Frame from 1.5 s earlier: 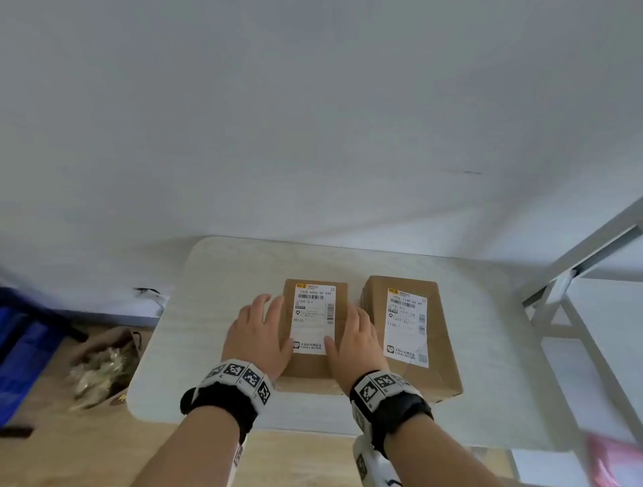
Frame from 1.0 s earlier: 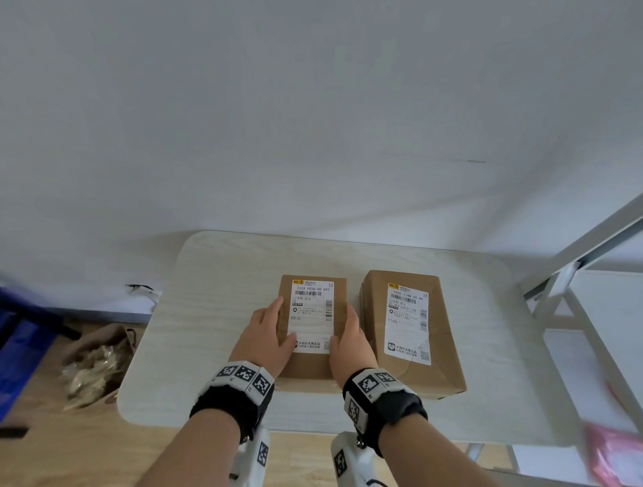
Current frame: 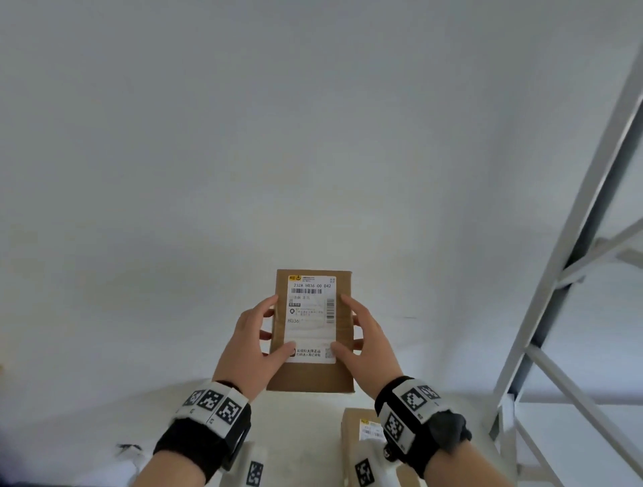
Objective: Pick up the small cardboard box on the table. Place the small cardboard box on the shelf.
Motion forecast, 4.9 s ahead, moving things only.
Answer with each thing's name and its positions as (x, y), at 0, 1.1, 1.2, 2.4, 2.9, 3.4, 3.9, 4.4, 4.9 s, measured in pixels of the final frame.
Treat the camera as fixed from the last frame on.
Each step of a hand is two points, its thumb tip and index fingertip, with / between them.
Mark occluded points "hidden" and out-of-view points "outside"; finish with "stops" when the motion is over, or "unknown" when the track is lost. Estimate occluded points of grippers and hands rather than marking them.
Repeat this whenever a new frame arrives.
small cardboard box: (311, 329) (450, 470) outside hidden hidden outside outside outside outside
left hand: (294, 344)/(278, 298) outside/(380, 384) outside/(441, 412) unknown
right hand: (333, 344)/(339, 296) outside/(558, 454) outside unknown

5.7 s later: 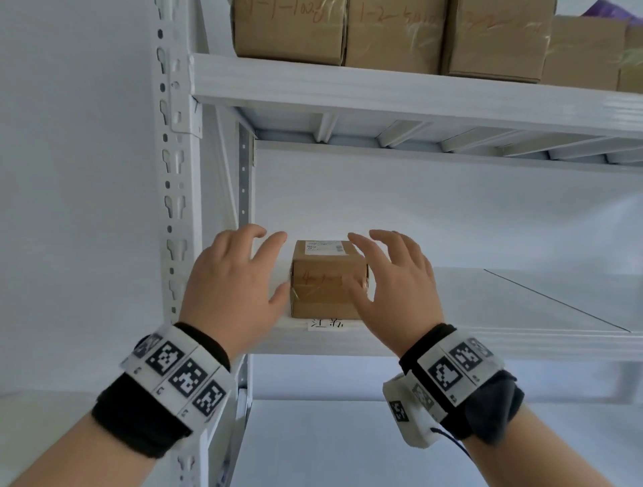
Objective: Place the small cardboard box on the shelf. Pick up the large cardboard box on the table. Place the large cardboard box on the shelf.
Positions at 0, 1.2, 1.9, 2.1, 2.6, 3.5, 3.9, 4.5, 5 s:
large cardboard box: (100, 438) (100, 438) (100, 438) (100, 438) (100, 438) (100, 438) (94, 439) (94, 395) (59, 321)
left hand: (282, 285)/(278, 240) outside outside outside (46, 344)/(60, 315) (67, 437)/(81, 417) (75, 429)/(89, 411) (71, 392)/(83, 370) (34, 324)/(35, 296)
right hand: (348, 274)/(353, 236) outside (20, 347)/(44, 313) (43, 345)/(66, 314) (68, 340)/(85, 307) (106, 431)/(131, 410) (109, 438)/(128, 423) (111, 401)/(127, 381) (88, 332)/(100, 307)

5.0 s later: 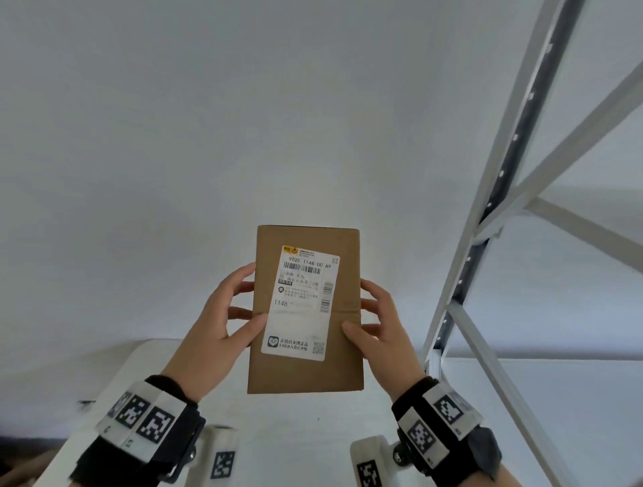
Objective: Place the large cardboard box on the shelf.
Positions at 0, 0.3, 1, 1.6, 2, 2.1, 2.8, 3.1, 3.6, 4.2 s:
large cardboard box: (306, 309) (319, 317) hidden hidden hidden hidden outside outside outside (622, 476)
left hand: (267, 314)/(260, 267) (259, 343)/(241, 254) unknown
right hand: (343, 321)/(357, 282) (369, 327)/(392, 273) unknown

